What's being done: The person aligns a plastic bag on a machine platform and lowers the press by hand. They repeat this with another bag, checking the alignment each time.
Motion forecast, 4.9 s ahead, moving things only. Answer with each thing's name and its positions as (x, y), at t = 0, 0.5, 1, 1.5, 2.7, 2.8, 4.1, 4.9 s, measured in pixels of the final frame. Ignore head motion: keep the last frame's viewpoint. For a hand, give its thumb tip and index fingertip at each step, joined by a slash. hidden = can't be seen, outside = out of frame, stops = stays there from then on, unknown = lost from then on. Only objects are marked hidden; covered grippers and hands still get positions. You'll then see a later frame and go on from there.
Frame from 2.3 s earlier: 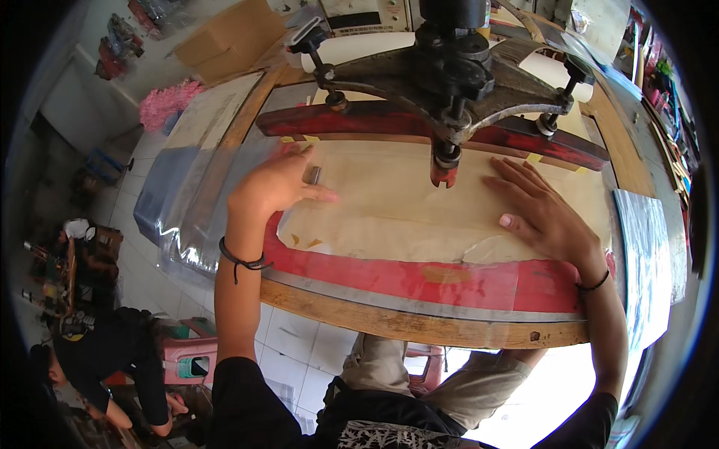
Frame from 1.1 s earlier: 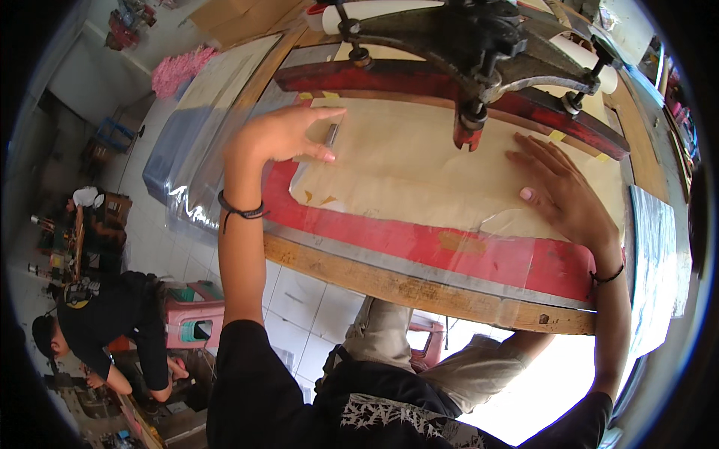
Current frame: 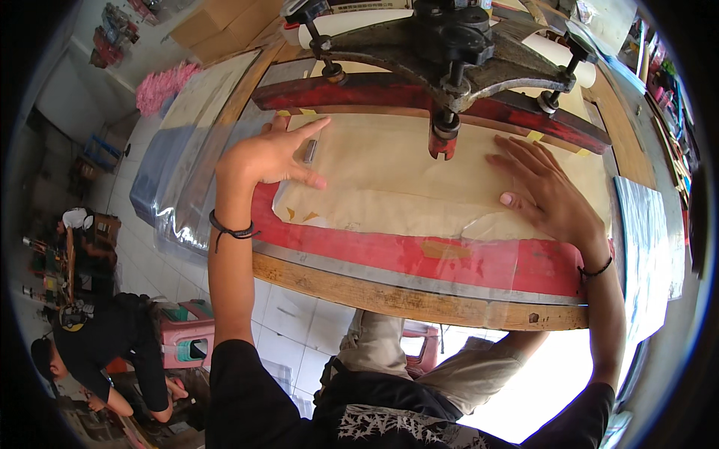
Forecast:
clear plastic bag: (343, 216) (340, 210) (337, 200) (339, 197) (340, 205) stops
left hand: (321, 189)/(323, 120) (332, 177)/(320, 121) (352, 169)/(318, 115) (357, 165)/(319, 114) (345, 169)/(316, 114) (345, 170)/(316, 115) (333, 180)/(318, 122) (319, 176)/(313, 122)

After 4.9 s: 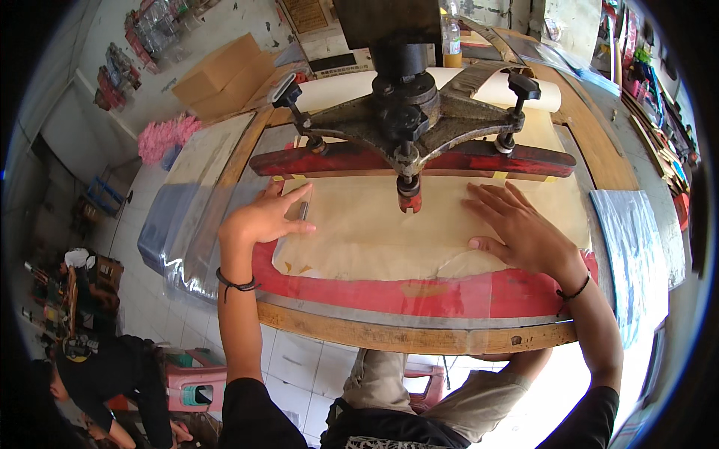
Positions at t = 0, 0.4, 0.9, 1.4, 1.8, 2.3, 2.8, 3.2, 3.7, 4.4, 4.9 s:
left hand: (312, 232)/(305, 183) (308, 231)/(284, 183) (313, 229)/(275, 226) (311, 232)/(277, 228) (313, 232)/(278, 227) (309, 232)/(274, 231) (318, 226)/(276, 230) (315, 224)/(275, 228) (317, 222)/(271, 228) (311, 229)/(277, 227) (311, 233)/(280, 228)
right hand: (474, 243)/(471, 201) (475, 242)/(472, 202) (474, 241)/(471, 202) (474, 242)/(471, 211) (484, 231)/(482, 221) (489, 218)/(486, 204) (488, 218)/(488, 192) (491, 218)/(489, 191) (497, 216)/(490, 194) (488, 223)/(484, 204) (487, 234)/(482, 231)

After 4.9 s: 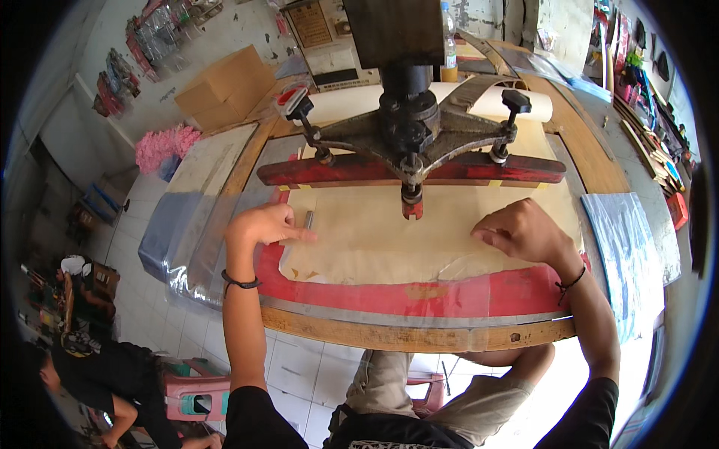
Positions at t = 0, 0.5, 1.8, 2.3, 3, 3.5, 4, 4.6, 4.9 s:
left hand: (315, 241)/(283, 235) (314, 245)/(286, 234) (321, 235)/(282, 233) (314, 234)/(274, 232) (313, 230)/(277, 229) (311, 228)/(279, 229) (311, 226)/(275, 227) (301, 231)/(273, 224) (297, 233)/(271, 223)
right hand: (485, 237)/(480, 234) (485, 244)/(483, 243) (492, 235)/(492, 235) (480, 242)/(485, 239) (480, 236)/(477, 214) (481, 236)/(475, 214) (481, 233)/(476, 212) (480, 236)/(471, 209) (480, 235)/(471, 207)

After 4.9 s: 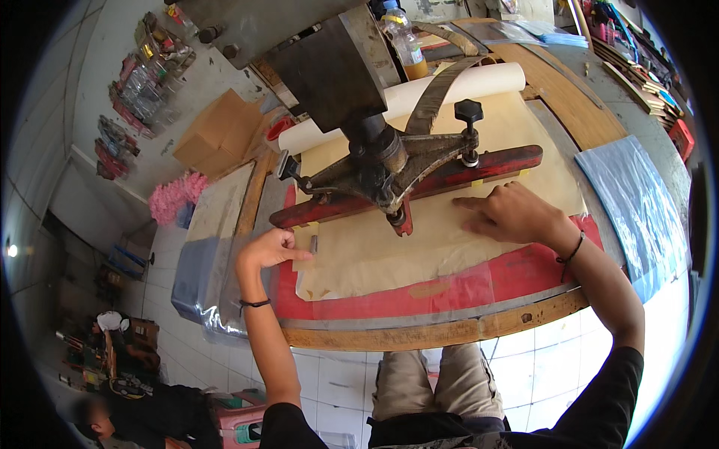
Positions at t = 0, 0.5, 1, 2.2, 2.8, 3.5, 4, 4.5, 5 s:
left hand: (310, 258)/(285, 254) (307, 238)/(288, 251) (302, 226)/(284, 189) (287, 244)/(264, 214) (303, 230)/(294, 201) (271, 198)/(266, 204) (271, 207)/(265, 218) stops
right hand: (473, 227)/(460, 202) (471, 224)/(465, 206) (476, 185)/(484, 152) (480, 176)/(482, 142) (481, 180)/(483, 151) (484, 201)/(500, 180) (500, 308)/(517, 299) (496, 303)/(517, 296) (496, 296)/(517, 292)

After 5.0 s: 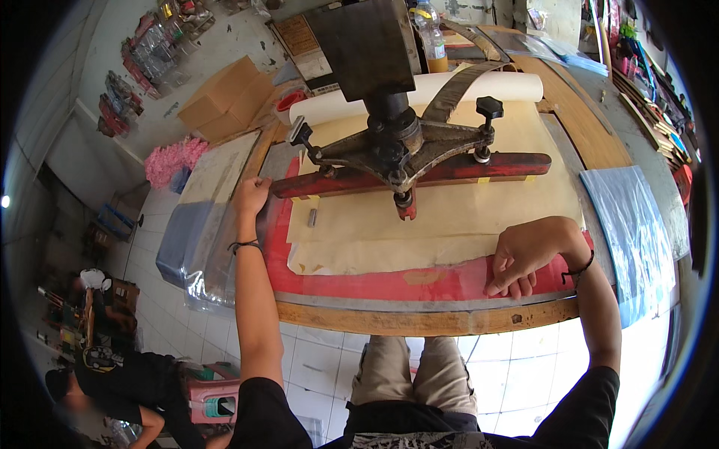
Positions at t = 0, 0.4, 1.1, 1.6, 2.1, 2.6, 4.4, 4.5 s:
left hand: (269, 177)/(263, 188) (269, 178)/(264, 189) (269, 176)/(264, 187) (272, 189)/(266, 188) (283, 180)/(266, 175) (288, 173)/(273, 182) unknown

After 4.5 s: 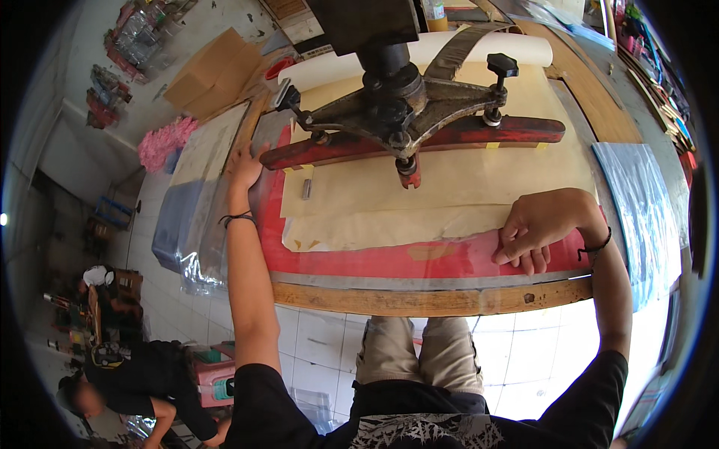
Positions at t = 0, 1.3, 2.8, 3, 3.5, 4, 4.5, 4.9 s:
right hand: (500, 261)/(521, 266) (500, 260)/(516, 263) (483, 214)/(466, 196) stops

